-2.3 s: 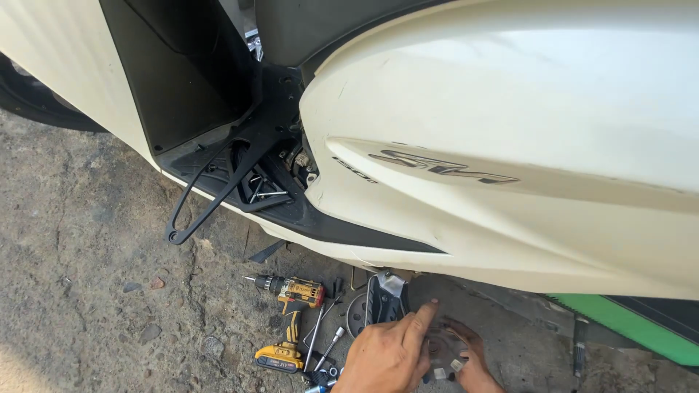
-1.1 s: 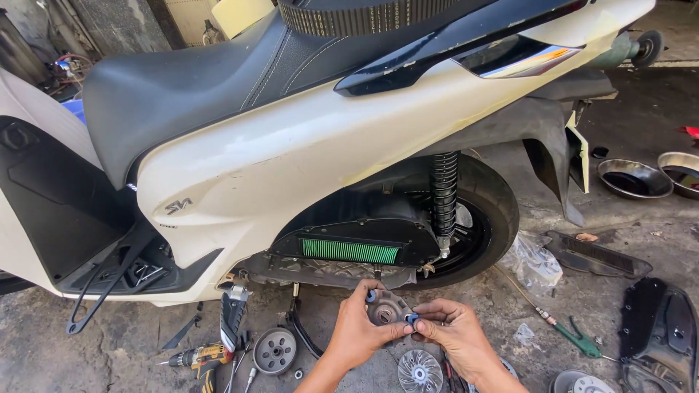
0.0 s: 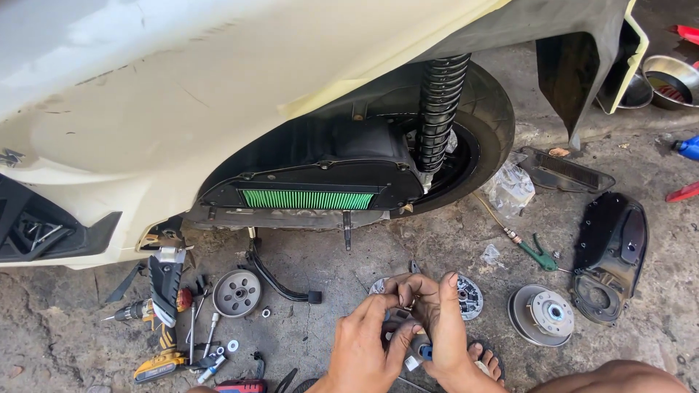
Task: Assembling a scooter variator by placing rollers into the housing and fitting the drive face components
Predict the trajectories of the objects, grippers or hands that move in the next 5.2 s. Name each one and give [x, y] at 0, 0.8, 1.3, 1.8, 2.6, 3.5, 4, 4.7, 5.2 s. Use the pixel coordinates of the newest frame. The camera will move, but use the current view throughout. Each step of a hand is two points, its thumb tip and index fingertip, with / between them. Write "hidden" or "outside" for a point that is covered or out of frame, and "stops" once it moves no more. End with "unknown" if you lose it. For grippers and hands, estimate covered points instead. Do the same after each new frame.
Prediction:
metal ramp plate with blue slide guides: [406, 336] [394, 325] [405, 298] [457, 290] [424, 290] [414, 308] [431, 301] [470, 286] [437, 297]
round silver variator housing with rollers: [463, 297] [463, 297] [463, 297] [463, 297] [463, 297] [472, 292] [462, 286] [433, 288] [427, 293]
left hand: [412, 324]/[400, 302] [397, 308]/[388, 297] [414, 285]/[401, 269] [465, 270]/[462, 262] [433, 304]/[430, 286] [427, 305]/[424, 301] [411, 269]/[438, 276] [393, 257]/[418, 259] [385, 262]/[428, 263]
right hand: [455, 275]/[408, 305] [424, 263]/[387, 283] [513, 265]/[458, 256] [491, 250]/[441, 253] [479, 295]/[495, 295] [473, 301]/[475, 312] [471, 289]/[468, 296] [464, 301]/[463, 268] [441, 337]/[429, 280]

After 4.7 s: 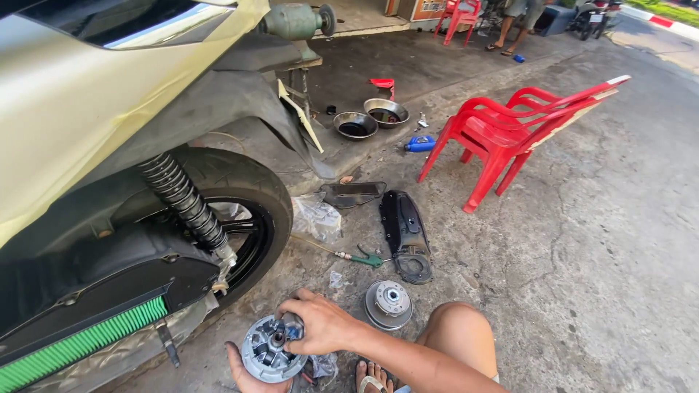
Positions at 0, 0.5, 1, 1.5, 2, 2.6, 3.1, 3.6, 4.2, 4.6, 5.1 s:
metal ramp plate with blue slide guides: [291, 329] [275, 356] [273, 353] [273, 363] [272, 365] [271, 361] [270, 360] [265, 362] [263, 363] [275, 357] [277, 360]
round silver variator housing with rollers: [273, 348] [268, 357] [274, 359] [273, 363] [274, 363] [272, 361] [270, 361] [268, 361] [261, 362] [270, 358] [274, 356]
left hand: [228, 343]/[259, 327] [222, 354]/[266, 326] [222, 349]/[277, 318] [222, 346]/[276, 328] [221, 347]/[275, 328] [219, 345]/[272, 326] [220, 344]/[273, 324] [212, 352]/[270, 322] [201, 361]/[257, 321] [207, 359]/[261, 319] [220, 353]/[269, 325]
right hand: [287, 346]/[280, 315] [293, 391]/[262, 345] [291, 377]/[255, 345] [304, 380]/[251, 363] [305, 383]/[246, 341] [299, 383]/[248, 339] [298, 383]/[250, 341] [288, 381]/[256, 341] [284, 375]/[264, 343] [271, 372]/[255, 315] [229, 352]/[219, 289]

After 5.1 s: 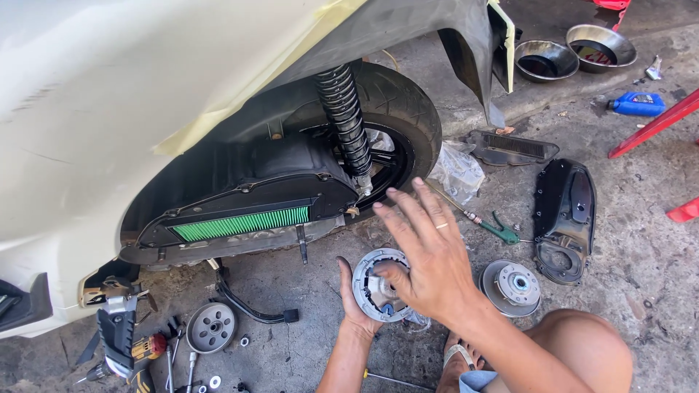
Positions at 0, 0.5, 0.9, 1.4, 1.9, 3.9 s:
left hand: [339, 261]/[386, 256] [348, 260]/[400, 256] [340, 265]/[389, 260] [343, 267]/[386, 258] [369, 267]/[405, 262] unknown
right hand: [376, 272]/[374, 209] [376, 245]/[374, 211] [398, 319]/[374, 272] [403, 320]/[361, 269] [402, 326]/[366, 273] [388, 318]/[358, 262]

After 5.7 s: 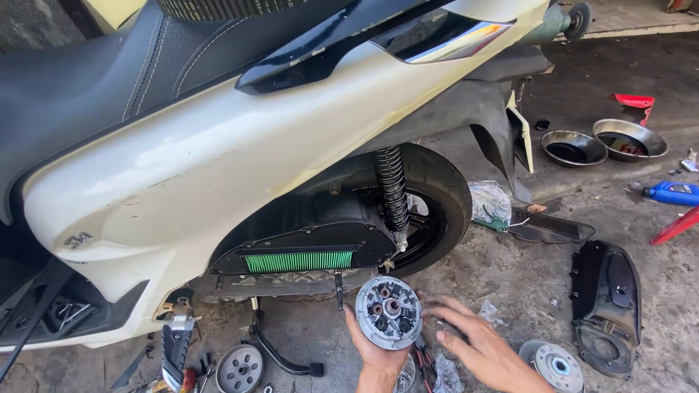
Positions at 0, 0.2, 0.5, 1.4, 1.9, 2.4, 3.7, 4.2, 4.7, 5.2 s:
metal ramp plate with blue slide guides: [448, 325] [450, 328] [443, 314] [432, 317] [422, 312] [408, 308] [438, 291] [434, 294] [436, 301] [456, 292]
round silver variator housing with rollers: hidden [390, 309] [394, 312] [392, 312] [394, 311] [399, 315] [402, 316] [409, 322] stops
right hand: [438, 327]/[421, 312] [435, 332]/[429, 331] [428, 326]/[424, 312] [410, 322]/[417, 312] [410, 325]/[404, 306] [403, 321]/[395, 323] [418, 303]/[421, 286] [420, 308]/[416, 296] [417, 309]/[415, 296] [440, 311]/[432, 299]

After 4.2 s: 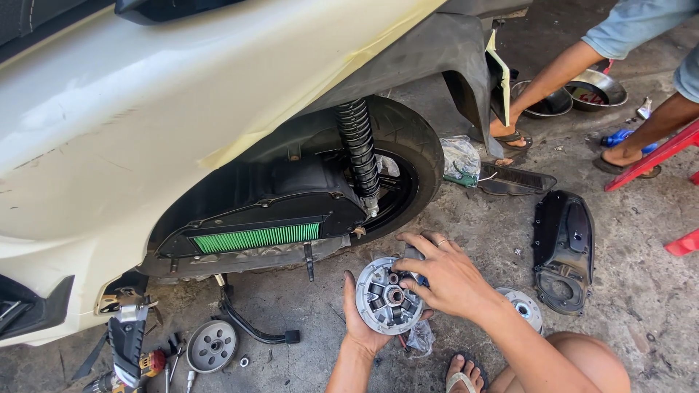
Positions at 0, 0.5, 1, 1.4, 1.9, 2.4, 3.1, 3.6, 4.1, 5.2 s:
metal ramp plate with blue slide guides: [416, 267] [418, 273] [439, 265] [450, 271] [428, 277] [421, 273] [422, 275] [409, 290] [401, 299] [398, 302]
left hand: [347, 275]/[397, 265] [350, 273]/[397, 263] [344, 280]/[398, 267] [353, 281]/[411, 269] [359, 287]/[391, 266] [363, 290]/[393, 266] [367, 290]/[397, 272] [350, 285]/[389, 266] [356, 280]/[395, 266] [354, 276]/[402, 272]
right hand: [402, 283]/[397, 270] [398, 283]/[396, 269] [423, 285]/[415, 273] [429, 292]/[423, 273] [407, 287]/[410, 270] [400, 283]/[407, 269] [402, 282]/[410, 271] [409, 319]/[383, 283] [416, 322]/[381, 278] [415, 335]/[380, 286]

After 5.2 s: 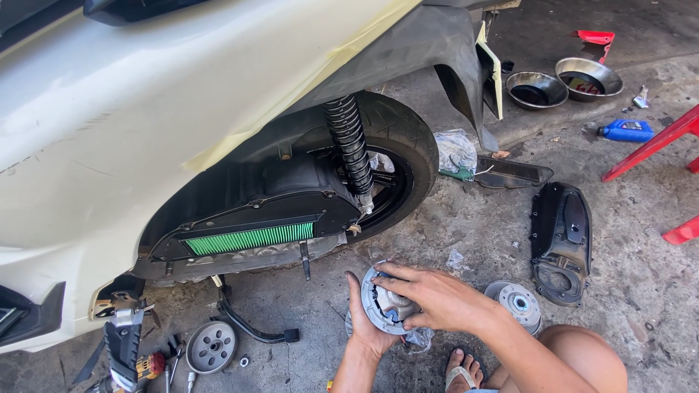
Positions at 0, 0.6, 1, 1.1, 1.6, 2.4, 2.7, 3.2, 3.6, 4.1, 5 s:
metal ramp plate with blue slide guides: [394, 298] [394, 294] [392, 295] [392, 296] [390, 299] [399, 283] [386, 280] [405, 283] [401, 282] [402, 279] [394, 277]
round silver variator housing with rollers: [391, 298] [388, 295] [387, 296] [387, 296] [385, 298] [399, 282] [386, 279] [404, 282] [400, 280] [401, 277] [394, 275]
left hand: [350, 273]/[398, 268] [346, 275]/[393, 267] [343, 277]/[389, 268] [343, 279]/[389, 269] [345, 277]/[392, 271] [400, 296]/[381, 271] [385, 287]/[371, 269] [403, 290]/[390, 272] [399, 287]/[388, 268] [404, 285]/[387, 265] [399, 286]/[380, 264]
right hand: [412, 331]/[375, 283] [405, 324]/[383, 270] [405, 329]/[383, 279] [404, 328]/[382, 279] [399, 336]/[374, 280] [400, 289]/[407, 262] [396, 285]/[406, 253] [399, 282]/[405, 257] [404, 286]/[420, 252] [404, 285]/[414, 250] [400, 275]/[402, 257]

